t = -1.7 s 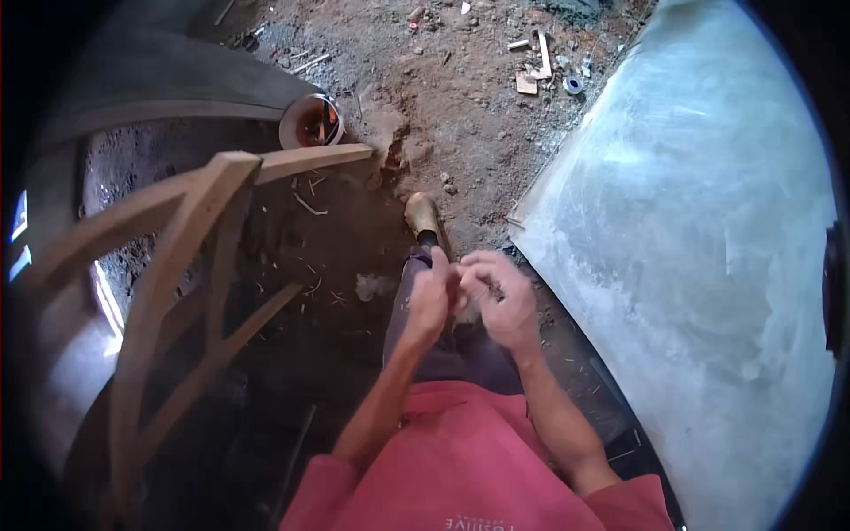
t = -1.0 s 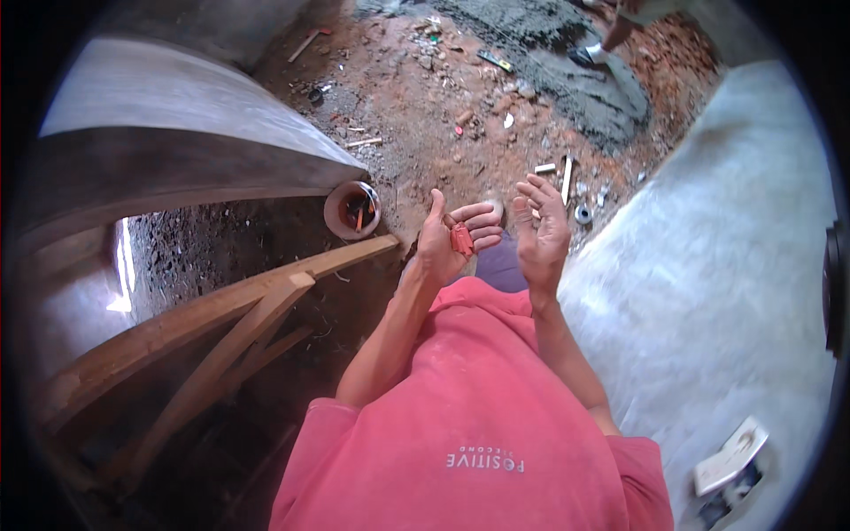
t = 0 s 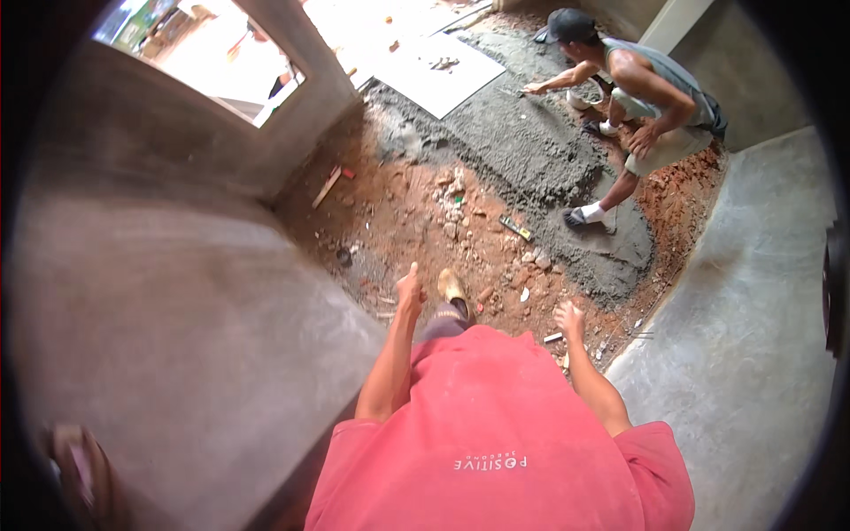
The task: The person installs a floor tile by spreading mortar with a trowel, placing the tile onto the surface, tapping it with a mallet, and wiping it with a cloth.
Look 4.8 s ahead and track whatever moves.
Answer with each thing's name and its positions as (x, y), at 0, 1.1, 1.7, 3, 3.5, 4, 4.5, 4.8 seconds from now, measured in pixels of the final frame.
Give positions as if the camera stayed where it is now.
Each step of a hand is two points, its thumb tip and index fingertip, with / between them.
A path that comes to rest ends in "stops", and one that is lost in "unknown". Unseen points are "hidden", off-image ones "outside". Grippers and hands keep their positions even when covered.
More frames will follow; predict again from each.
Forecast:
left hand: (410, 261)/(413, 278) (408, 126)/(402, 123) (427, 97)/(426, 89) (442, 195)/(444, 196) (535, 238)/(538, 234) (615, 241)/(613, 236) (567, 225)/(563, 227) (612, 246)/(603, 245)
right hand: (567, 297)/(557, 301) (501, 187)/(494, 197) (452, 179)/(446, 187) (426, 368)/(420, 357) (610, 450)/(607, 448) (663, 473)/(664, 479) (620, 411)/(615, 414) (705, 281)/(704, 281)

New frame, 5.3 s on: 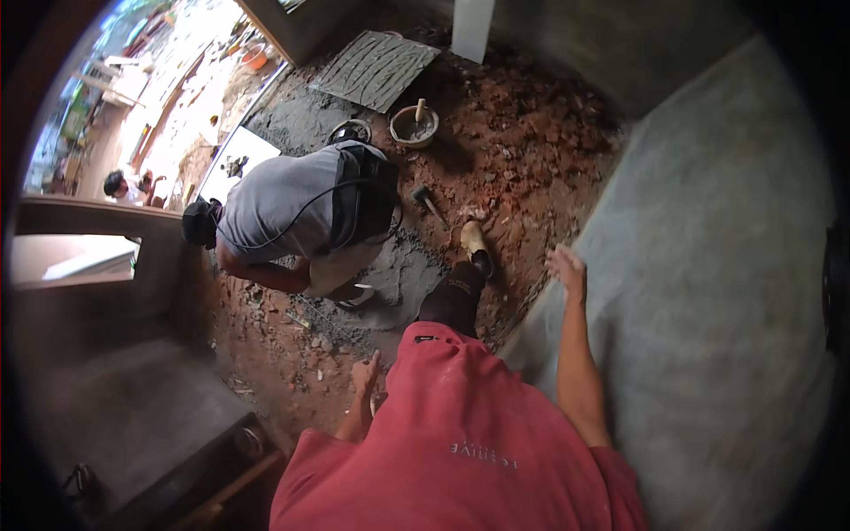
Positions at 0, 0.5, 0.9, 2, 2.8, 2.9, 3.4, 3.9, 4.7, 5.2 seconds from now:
left hand: (376, 349)/(374, 368) (446, 300)/(441, 300) (461, 278)/(468, 282) (403, 176)/(408, 181) (451, 94)/(450, 101) (457, 87)/(456, 94) (478, 89)/(478, 95) (405, 53)/(407, 59) (414, 64)/(417, 68) (370, 10)/(371, 15)
right hand: (559, 247)/(559, 245) (602, 217)/(602, 219) (582, 130)/(583, 134) (503, 69)/(502, 70) (535, 19)/(535, 20) (516, 5)/(513, 7) (493, 31)/(491, 32) (504, 9)/(505, 13) outside outside

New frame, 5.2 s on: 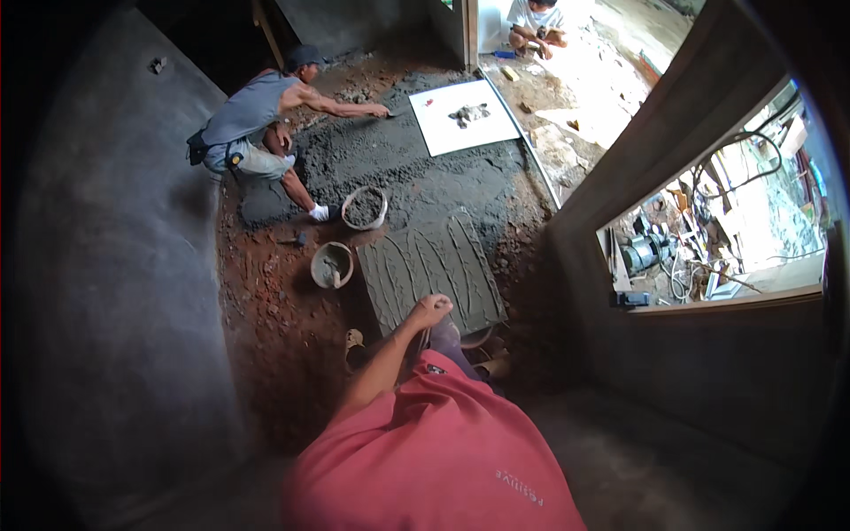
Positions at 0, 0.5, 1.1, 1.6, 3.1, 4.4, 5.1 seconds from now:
left hand: (448, 302)/(446, 300) (431, 361)/(428, 365) (481, 234)/(477, 242) (491, 148)/(491, 157) (517, 88)/(519, 95) (573, 76)/(570, 83) (649, 80)/(652, 82)
right hand: (563, 450)/(568, 451) (583, 430)/(584, 429) (593, 310)/(594, 311) (574, 141)/(579, 141) (645, 112)/(646, 116) (637, 82)/(635, 86) (623, 75)/(621, 78)

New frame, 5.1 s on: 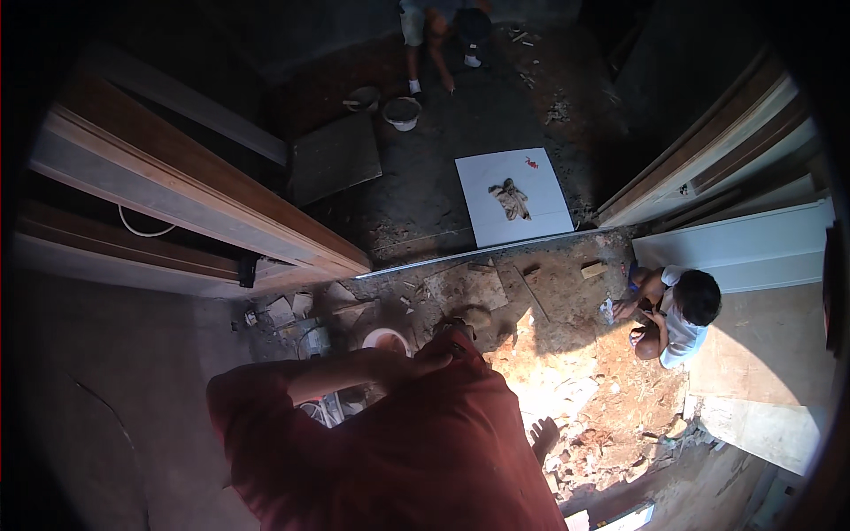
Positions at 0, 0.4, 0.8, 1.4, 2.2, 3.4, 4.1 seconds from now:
left hand: (429, 375)/(433, 388) (449, 332)/(463, 342) (462, 321)/(472, 330) (456, 323)/(463, 335) (442, 329)/(447, 344) (441, 336)/(447, 348) (443, 328)/(449, 341)
right hand: (549, 418)/(548, 415) (534, 375)/(533, 372) (555, 382)/(553, 379) (533, 395)/(534, 391) (531, 393)/(529, 390) (531, 385)/(532, 383) (531, 385)/(530, 382)

